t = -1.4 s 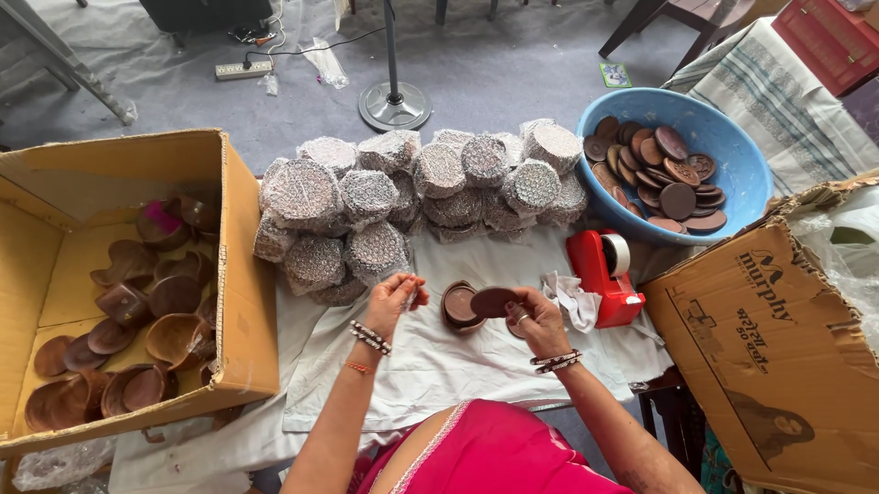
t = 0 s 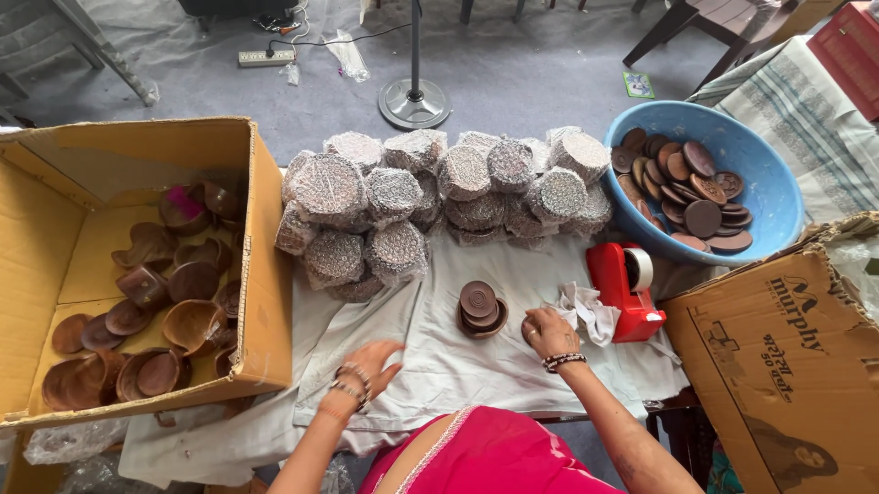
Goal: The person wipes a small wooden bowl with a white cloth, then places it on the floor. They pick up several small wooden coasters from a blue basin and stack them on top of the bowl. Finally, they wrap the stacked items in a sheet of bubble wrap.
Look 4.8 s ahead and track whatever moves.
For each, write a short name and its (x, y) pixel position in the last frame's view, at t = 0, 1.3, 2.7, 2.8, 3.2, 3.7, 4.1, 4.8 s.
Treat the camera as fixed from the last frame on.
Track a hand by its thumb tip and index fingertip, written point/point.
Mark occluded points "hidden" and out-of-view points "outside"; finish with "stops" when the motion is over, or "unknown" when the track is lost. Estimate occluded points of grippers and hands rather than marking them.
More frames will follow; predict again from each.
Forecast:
round brown wooden coaster: (529, 331) (529, 331) (536, 346) (538, 350) (659, 187) stops
white wiping cloth: (588, 312) (588, 312) (588, 312) (588, 312) (588, 312) (576, 318) (549, 293) (537, 304)
left hand: (399, 365)/(402, 345) (468, 309)/(462, 283) (441, 319)/(445, 310) (440, 319)/(443, 310) (434, 317)/(437, 309) (435, 319)/(437, 311) (451, 327)/(450, 319) (478, 356)/(465, 334)
right hand: (527, 326)/(529, 312) (505, 319)/(505, 312) (539, 349)/(542, 323) (541, 342)/(549, 327) (654, 237)/(645, 239) (564, 329)/(559, 300) (557, 300)/(561, 283) (550, 318)/(542, 293)

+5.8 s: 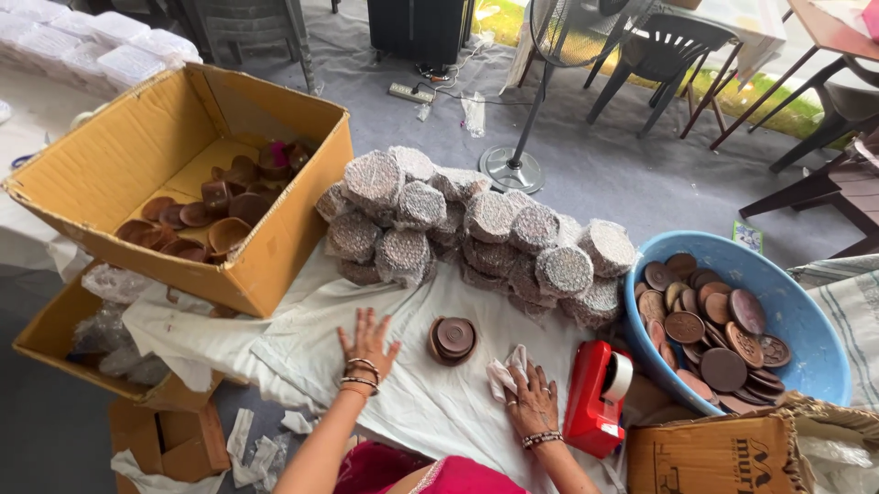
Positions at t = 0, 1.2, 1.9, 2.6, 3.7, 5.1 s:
bubble wrap sheet: hidden hidden outside outside outside (551, 366)
left hand: (394, 340)/(380, 313) (386, 363)/(394, 328) (382, 348)/(385, 324) (386, 344)/(384, 326) (382, 346)/(381, 328) (465, 368)/(485, 353)
right hand: (507, 393)/(512, 365) (513, 393)/(529, 352) outside outside outside (618, 350)/(608, 345)

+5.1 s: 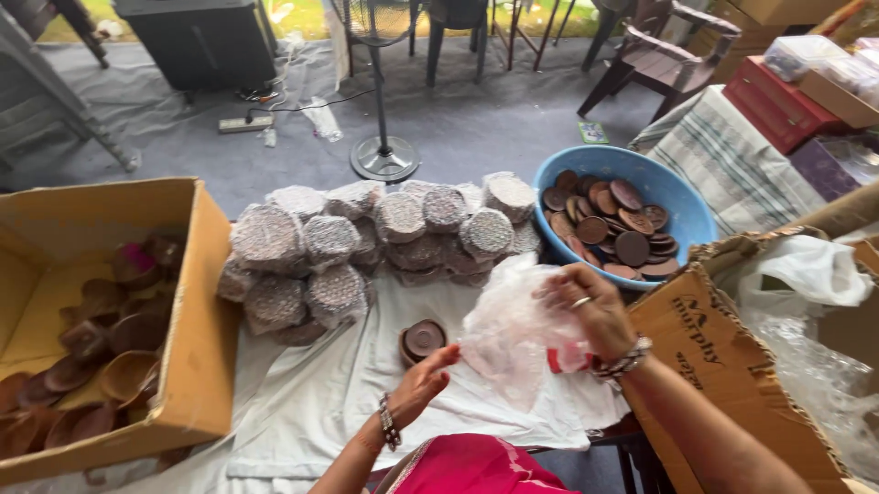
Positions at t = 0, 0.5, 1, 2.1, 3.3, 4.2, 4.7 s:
bubble wrap sheet: (519, 327) (446, 324) (440, 335) (381, 350) (442, 333) (419, 391) (421, 360)
left hand: (449, 371)/(456, 345) (393, 349)/(394, 331) (350, 347)/(351, 335) (373, 325)/(395, 325) (423, 374)/(427, 369) (431, 390)/(425, 372) (380, 348)/(380, 328)
right hand: (564, 284)/(554, 285) (502, 294)/(494, 297) (525, 291)/(518, 295) (437, 361)/(442, 323) (479, 306)/(477, 314) (431, 375)/(417, 346) (485, 337)/(491, 334)

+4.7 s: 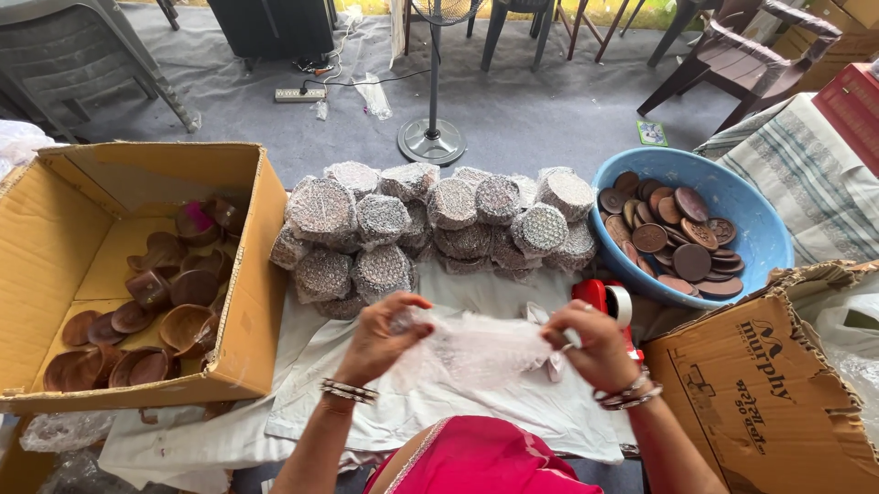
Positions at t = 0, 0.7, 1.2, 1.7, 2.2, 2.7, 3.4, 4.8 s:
bubble wrap sheet: (474, 351) (475, 341) (454, 348) (447, 334) (495, 365) (503, 354) (467, 341) (502, 341)
left hand: (435, 334)/(436, 314) (392, 302)/(396, 280) (371, 293)/(373, 274) (322, 293)/(321, 272) (488, 377)/(483, 305) (451, 331)/(452, 342) (457, 328)/(470, 325) (463, 327)/(460, 341)
right hand: (543, 337)/(549, 335) (567, 313)/(569, 318) (551, 350)/(545, 330) (572, 331)/(571, 325) (508, 327)/(499, 330) (556, 329)/(538, 315) (503, 335)/(495, 307) (524, 322)/(537, 280)

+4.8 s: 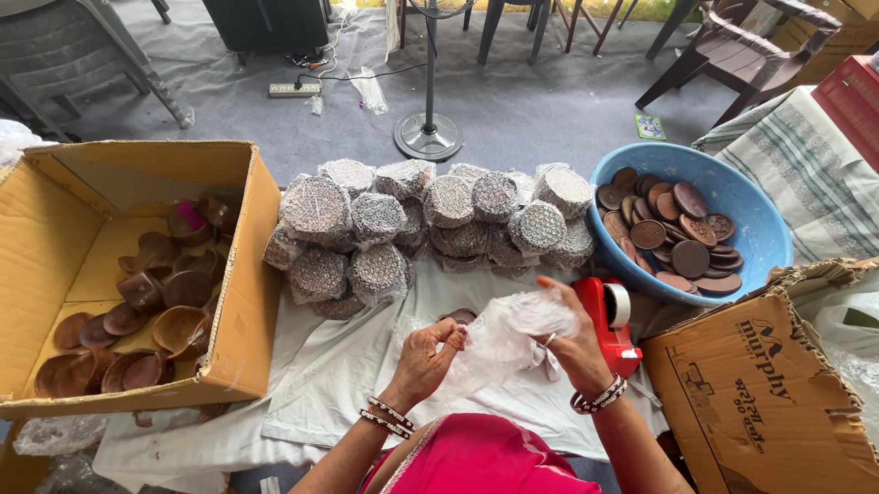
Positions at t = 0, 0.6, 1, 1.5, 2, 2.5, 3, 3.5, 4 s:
bubble wrap sheet: (501, 343) (523, 336) (475, 371) (485, 377) (510, 366) (524, 362) (486, 373) (495, 366) (511, 361)
left hand: (462, 329)/(459, 343) (461, 344)/(463, 343) (453, 328)/(450, 327) (475, 373)/(470, 346) (415, 307)/(414, 306) (503, 429)/(503, 338) (476, 336)/(476, 326) (461, 331)/(469, 333) (481, 356)/(469, 340)
right hand: (523, 324)/(536, 281) (604, 294)/(598, 288) (638, 297)/(647, 281) (501, 343)/(496, 339) (563, 308)/(555, 315) (561, 290)/(551, 296) (494, 362)/(501, 311) (534, 314)/(525, 319) (547, 306)/(537, 310)

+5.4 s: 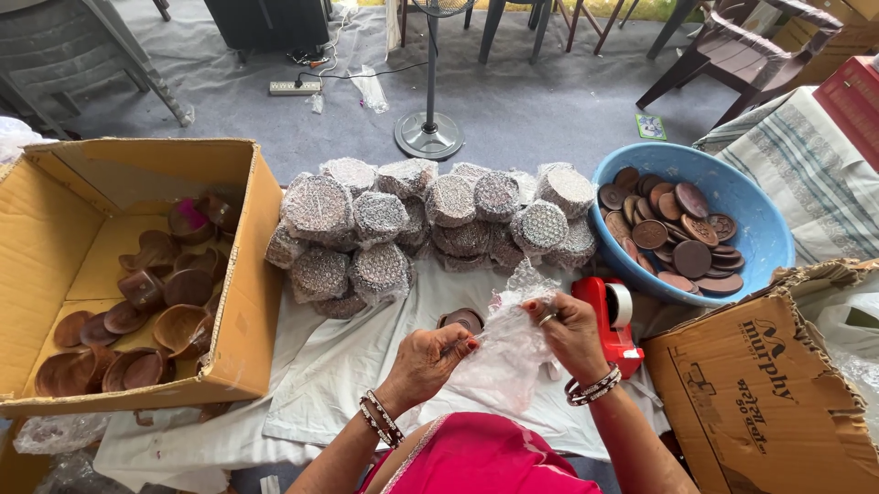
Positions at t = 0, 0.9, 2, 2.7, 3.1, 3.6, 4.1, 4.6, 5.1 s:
small wooden bowl stack: (460, 328) (460, 328) (460, 328) (460, 328) (460, 328) (460, 328) (460, 328) (460, 328) (444, 343)
white wiping cloth: (534, 332) (534, 332) (534, 332) (534, 332) (534, 332) (534, 332) (545, 339) (571, 336) (559, 340)
bubble wrap sheet: (508, 343) (486, 343) (507, 337) (506, 330) (457, 343) (396, 306) (383, 338) (383, 338) (375, 349)
left hand: (476, 342)/(467, 347) (492, 352)/(484, 358) (473, 336)/(474, 345) (467, 316)/(478, 317) (411, 290)/(424, 292) (303, 273)/(313, 273) (458, 383)/(461, 366) (422, 414)/(443, 381) (415, 398)/(402, 359)
right hand: (532, 308)/(528, 311) (519, 316)/(517, 326) (562, 292)/(553, 292) (531, 301)/(503, 309) (489, 360)/(498, 353) (524, 323)/(528, 312) (544, 363)/(533, 340) (515, 354)/(524, 322) (449, 360)/(455, 305)

